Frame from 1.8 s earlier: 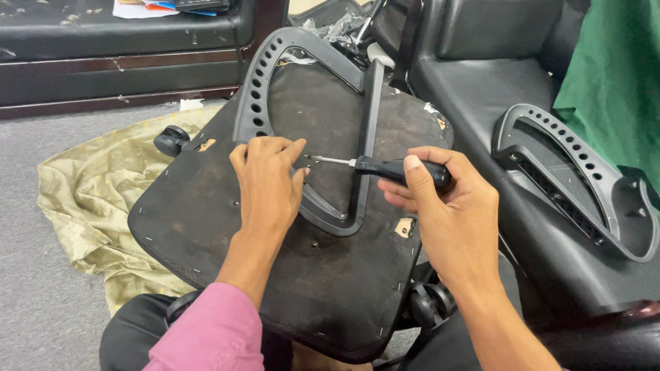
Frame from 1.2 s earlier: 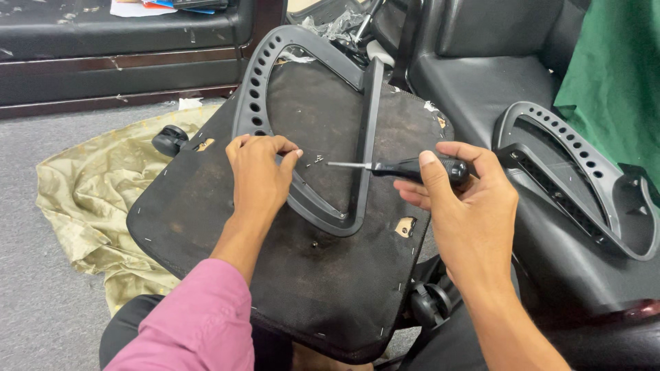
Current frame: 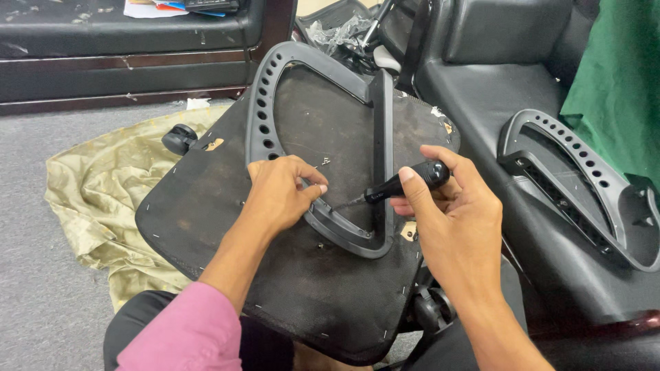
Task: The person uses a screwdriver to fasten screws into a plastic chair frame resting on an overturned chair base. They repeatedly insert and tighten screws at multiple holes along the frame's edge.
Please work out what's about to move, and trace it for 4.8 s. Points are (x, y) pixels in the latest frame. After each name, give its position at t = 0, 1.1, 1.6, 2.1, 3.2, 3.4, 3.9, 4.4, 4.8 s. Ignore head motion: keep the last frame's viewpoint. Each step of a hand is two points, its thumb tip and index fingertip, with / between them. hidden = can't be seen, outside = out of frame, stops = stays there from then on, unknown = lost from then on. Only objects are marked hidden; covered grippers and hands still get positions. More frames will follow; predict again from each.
black-handled screwdriver: (390, 189) (366, 179) (362, 181) (375, 191) (376, 192) (384, 195) (376, 194) (385, 201) (378, 191)
left hand: (323, 189)/(323, 184) (315, 219)/(318, 206) stops
right hand: (403, 174)/(420, 152) (378, 167)/(387, 136) (374, 167)/(386, 140) (395, 173)/(398, 163) (401, 183)/(416, 181) (401, 195)/(411, 180) (393, 184)/(416, 192) (412, 178)/(441, 206) (402, 173)/(435, 209)

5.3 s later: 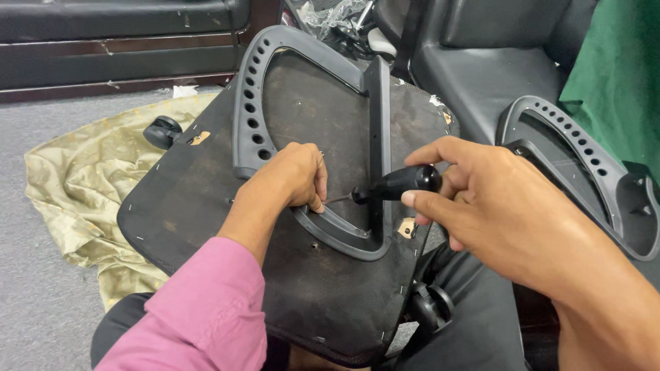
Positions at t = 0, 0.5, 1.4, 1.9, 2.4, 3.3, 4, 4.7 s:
right hand: (388, 188)/(405, 169) (409, 193)/(427, 188) (399, 187)/(414, 172) (419, 178)/(451, 201) (403, 185)/(424, 175) (425, 177)/(455, 207) (414, 178)/(444, 200) (412, 179)/(435, 203)

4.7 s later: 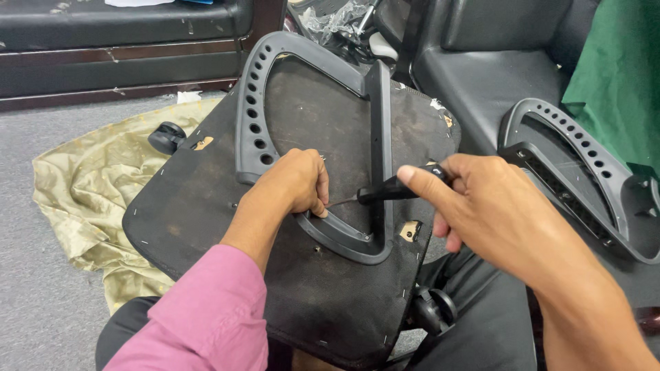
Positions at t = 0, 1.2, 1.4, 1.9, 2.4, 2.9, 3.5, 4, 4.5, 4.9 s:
right hand: (412, 181)/(436, 204) (415, 196)/(442, 181) (411, 186)/(440, 199) (413, 195)/(443, 184) (407, 189)/(430, 188) (415, 180)/(436, 193) (412, 183)/(440, 207) (409, 186)/(436, 183) (404, 186)/(426, 199) (406, 185)/(431, 199)

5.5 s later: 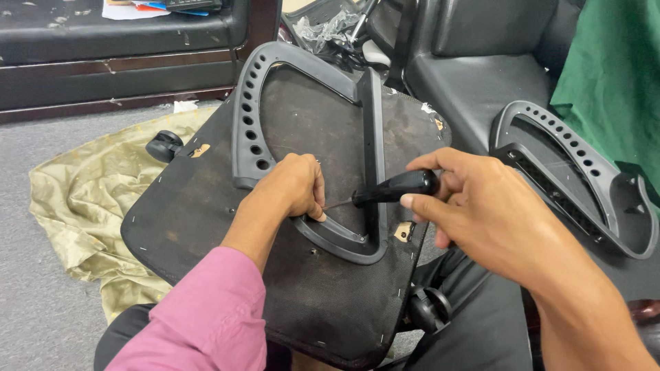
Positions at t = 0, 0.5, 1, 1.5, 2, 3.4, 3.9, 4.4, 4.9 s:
right hand: (397, 198)/(413, 176) (413, 183)/(441, 204) (393, 187)/(412, 176) (405, 184)/(431, 209) (398, 189)/(414, 187) (397, 195)/(417, 185) (410, 189)/(437, 215) (402, 195)/(421, 193) (400, 194)/(419, 205)

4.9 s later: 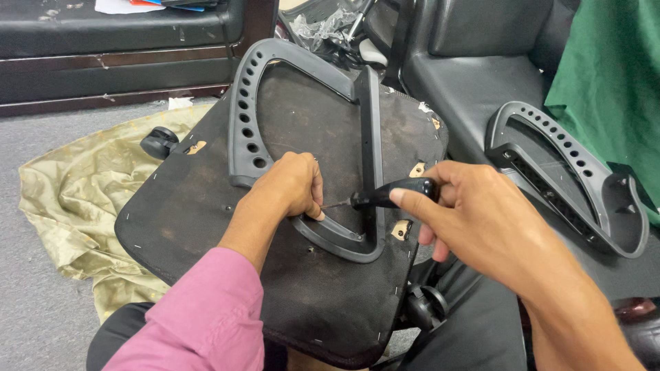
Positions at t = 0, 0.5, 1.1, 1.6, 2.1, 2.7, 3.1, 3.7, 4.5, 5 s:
black-handled screwdriver: (378, 197) (380, 201) (381, 200) (388, 195) (385, 186) (387, 197) (388, 197) (383, 194) (395, 194) (390, 200)
left hand: (318, 220)/(315, 207) (319, 220)/(316, 207) (323, 221)/(320, 211) (322, 222)/(319, 215) (323, 222)/(316, 214) (323, 221)/(314, 214) (323, 219)/(317, 216) (325, 222)/(318, 215) (313, 207)/(309, 201) (307, 212)/(307, 202)
right hand: (398, 194)/(417, 204) (402, 199)/(425, 201) (409, 201)/(435, 206) (398, 196)/(412, 179) (382, 193)/(385, 168) (406, 209)/(413, 176) (409, 211)/(412, 183) (403, 201)/(413, 183) stops

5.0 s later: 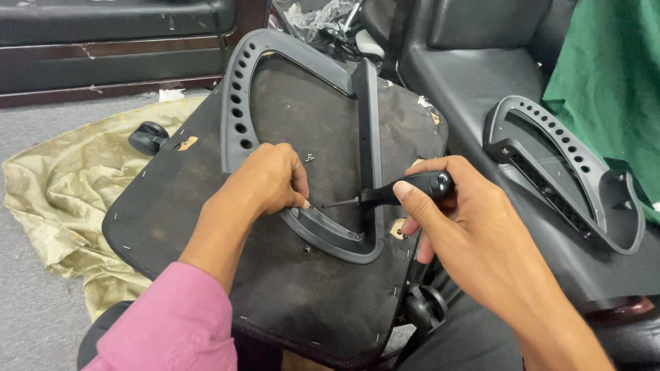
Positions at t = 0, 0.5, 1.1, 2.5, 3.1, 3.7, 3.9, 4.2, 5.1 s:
black-handled screwdriver: (389, 194) (371, 196) (372, 201) (482, 147) (485, 140) (469, 147) (465, 147) (511, 144) (462, 151)
left hand: (302, 206)/(302, 197) (308, 213)/(310, 202) (309, 216)/(311, 206) (320, 184)/(318, 186) (319, 185)/(318, 186) (320, 186)/(318, 189) (321, 185)/(319, 187) (319, 185)/(317, 188) (312, 190)/(312, 182)
right hand: (404, 191)/(411, 180) (386, 192)/(391, 189) (363, 211)/(379, 172) (487, 125)/(500, 133) (494, 121)/(509, 131) (474, 130)/(493, 135) (470, 128)/(484, 134) (533, 121)/(530, 148) (491, 120)/(501, 131)

